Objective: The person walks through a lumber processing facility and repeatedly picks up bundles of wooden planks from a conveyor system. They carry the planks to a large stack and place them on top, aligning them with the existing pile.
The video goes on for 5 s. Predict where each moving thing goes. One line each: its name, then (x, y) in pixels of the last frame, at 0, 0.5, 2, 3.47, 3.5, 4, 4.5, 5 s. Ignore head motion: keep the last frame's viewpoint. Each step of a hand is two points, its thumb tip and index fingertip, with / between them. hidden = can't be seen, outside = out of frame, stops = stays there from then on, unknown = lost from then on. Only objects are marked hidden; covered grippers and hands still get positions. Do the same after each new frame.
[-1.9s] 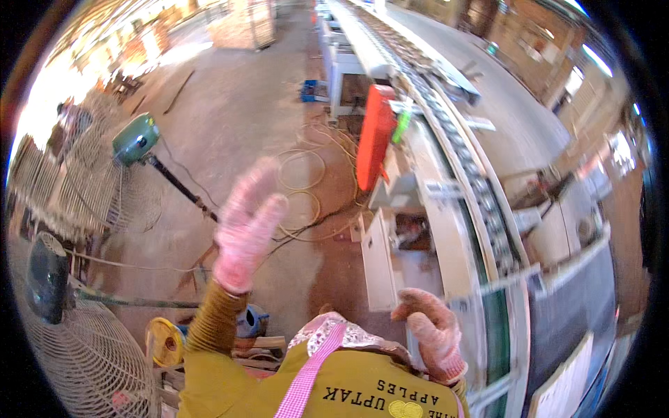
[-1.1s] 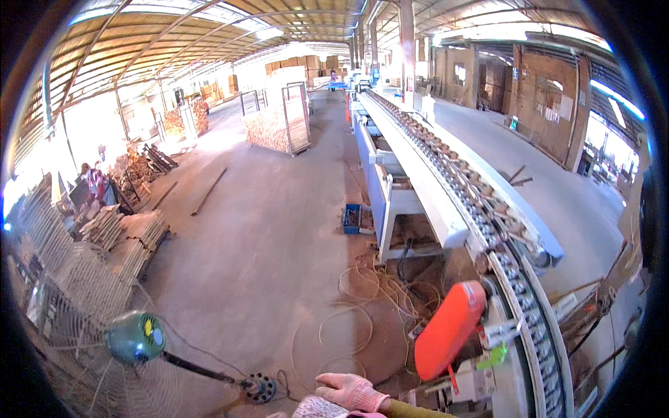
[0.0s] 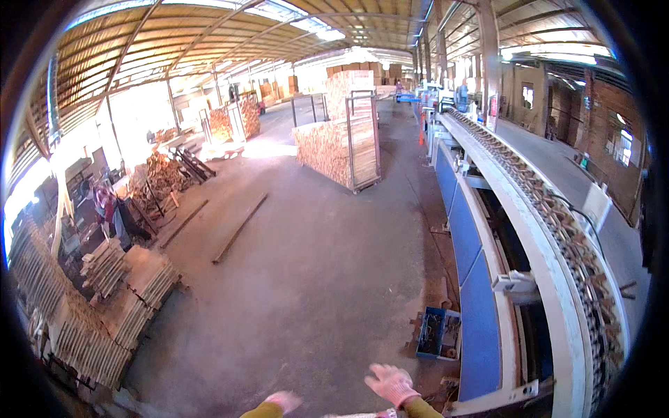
left hand: (296, 401)/(293, 397) (323, 311)/(319, 314) (377, 164)/(375, 167) (384, 136)/(384, 137) (386, 133)/(385, 135) (382, 127)/(380, 129) (377, 122)/(376, 123) (377, 118)/(376, 120)
right hand: (362, 384)/(367, 373) (386, 271)/(386, 274) (402, 151)/(403, 153) (399, 119)/(399, 120) (400, 119)/(399, 121) (397, 119)/(397, 120) (391, 109)/(391, 111) (394, 98)/(395, 97)

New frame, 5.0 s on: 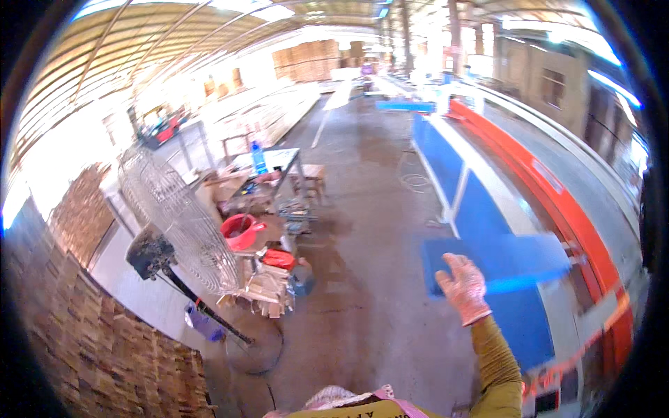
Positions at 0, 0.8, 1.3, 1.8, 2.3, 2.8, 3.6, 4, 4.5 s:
left hand: (293, 409)/(290, 408) (344, 218)/(343, 222) (331, 204)/(330, 209) (349, 139)/(349, 141) (339, 148)/(338, 150) (367, 106)/(367, 108) (394, 101)/(393, 103) (389, 102)/(386, 104) (380, 101)/(378, 104)
right hand: (439, 277)/(447, 260) (436, 238)/(438, 241) (384, 143)/(386, 144) (386, 105)/(388, 104) (389, 97)/(392, 97) (403, 92)/(404, 96) (406, 102)/(407, 103) (402, 100)/(401, 102) (393, 100)/(387, 104)

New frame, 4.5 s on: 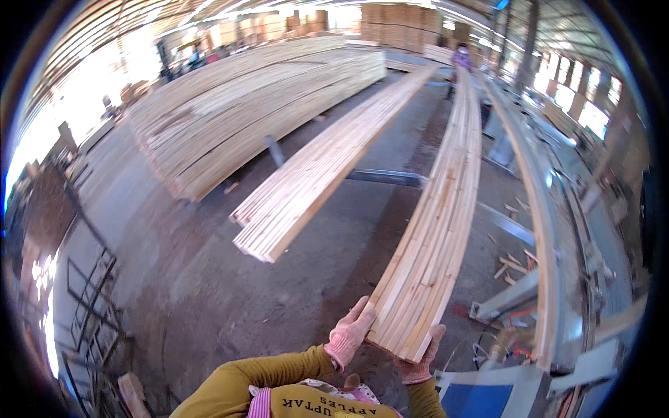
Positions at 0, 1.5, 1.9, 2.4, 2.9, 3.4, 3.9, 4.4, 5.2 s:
bundle of long wooden planks: (446, 214) (176, 102) (160, 98) (145, 95) (141, 98) (144, 96) (140, 97) (141, 96) (146, 98)
left hand: (371, 313)/(364, 303) (168, 134)/(176, 137) (155, 130)/(160, 131) (143, 121)/(149, 122) (139, 122)/(144, 123) (141, 122)/(145, 124) (138, 126)/(141, 128) (140, 128)/(143, 130) (138, 134)/(142, 134)
right hand: (444, 330)/(413, 314) (190, 150)/(199, 146) (166, 130)/(169, 134) (148, 120)/(154, 122) (146, 121)/(150, 125) (147, 119)/(151, 123) (142, 120)/(145, 124) (142, 117)/(143, 122) (133, 120)/(143, 122)

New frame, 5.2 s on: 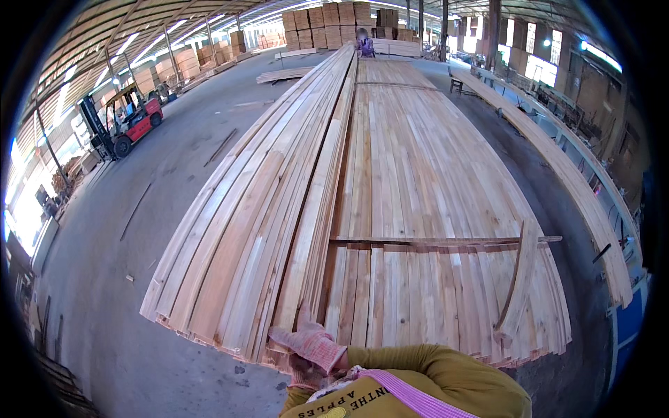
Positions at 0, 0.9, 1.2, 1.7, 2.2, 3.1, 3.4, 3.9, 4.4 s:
bundle of long wooden planks: (319, 214) (329, 203) (350, 196) (345, 182) (344, 160) (349, 185) (343, 185) (308, 233) (303, 242)
short wooden block: (518, 277) (518, 277) (518, 277) (491, 228) (341, 208) (347, 250) (331, 251) (337, 141) (328, 174)
left hand: (297, 344)/(308, 335) (314, 350)/(326, 353) (322, 336)/(329, 343) (289, 333)/(308, 327) (292, 331)/(307, 325) (279, 345)/(289, 342) (278, 338)/(289, 334) (287, 332)/(296, 326) (288, 332)/(295, 327)
right hand: (272, 330)/(308, 305) (319, 275)/(321, 262) (474, 278)/(493, 264) (491, 230)/(492, 229) (340, 210)/(347, 206) (339, 260)/(352, 250) (321, 264)/(338, 252) (343, 172)/(351, 127) (333, 185)/(333, 138)

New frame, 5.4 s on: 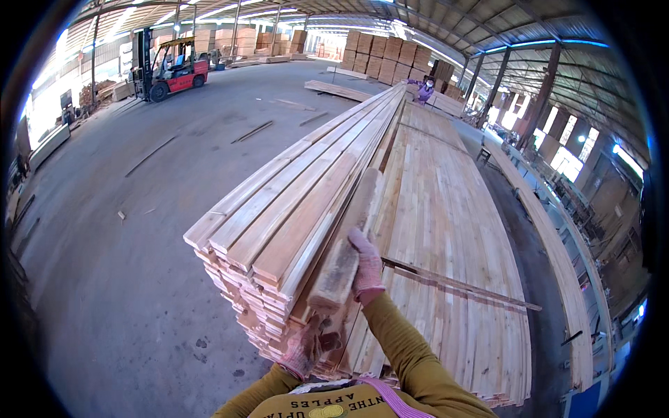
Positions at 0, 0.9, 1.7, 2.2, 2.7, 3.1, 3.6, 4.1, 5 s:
bundle of long wooden planks: (350, 193) (393, 197) hidden hidden hidden hidden hidden hidden hidden
short wooden block: (347, 238) (299, 172) hidden hidden hidden hidden (565, 331) stops
bundle of long wooden planks: (552, 238) (552, 238) (552, 238) (552, 238) (552, 238) (552, 238) (552, 238) (597, 339) (596, 342)
left hand: (319, 320)/(328, 321) (323, 326)/(328, 329) outside outside unknown
right hand: (357, 232)/(360, 224) (325, 197)/(342, 181) outside outside unknown

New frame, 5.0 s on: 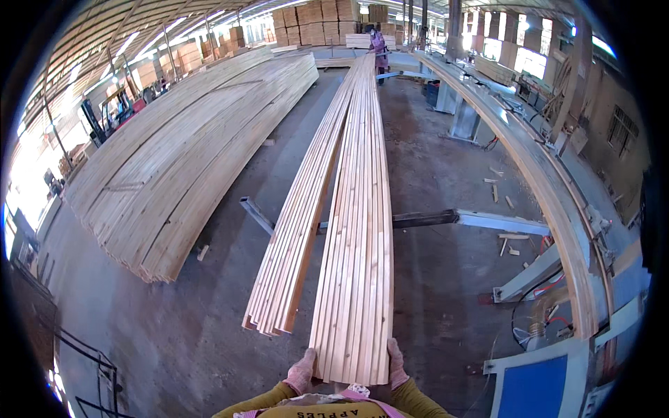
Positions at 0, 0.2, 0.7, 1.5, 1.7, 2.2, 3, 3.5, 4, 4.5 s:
bundle of long wooden planks: (361, 214) (365, 215) (365, 214) (364, 213) (365, 212) (364, 218) (389, 236) (379, 227) (349, 202) (281, 150)
few narrow wooden planks: (334, 214) (338, 217) (336, 219) (329, 225) (330, 225) (323, 229) (313, 256) (313, 256) hidden hidden
left hand: (311, 348)/(319, 357) (318, 350)/(328, 355) (320, 352)/(324, 356) (321, 350)/(324, 350) (311, 349)/(320, 351) (317, 359)/(324, 359) (352, 374)/(346, 366) (338, 357)/(348, 357) (288, 338)/(307, 348) (176, 245)/(191, 253)
right hand: (389, 341)/(372, 338) (398, 339)/(380, 336) (398, 338)/(377, 335) (398, 338)/(378, 333) (395, 339)/(375, 335) (395, 339)/(376, 336) (423, 341)/(403, 336) (414, 343)/(393, 331) (349, 326)/(333, 310) (189, 210)/(195, 208)

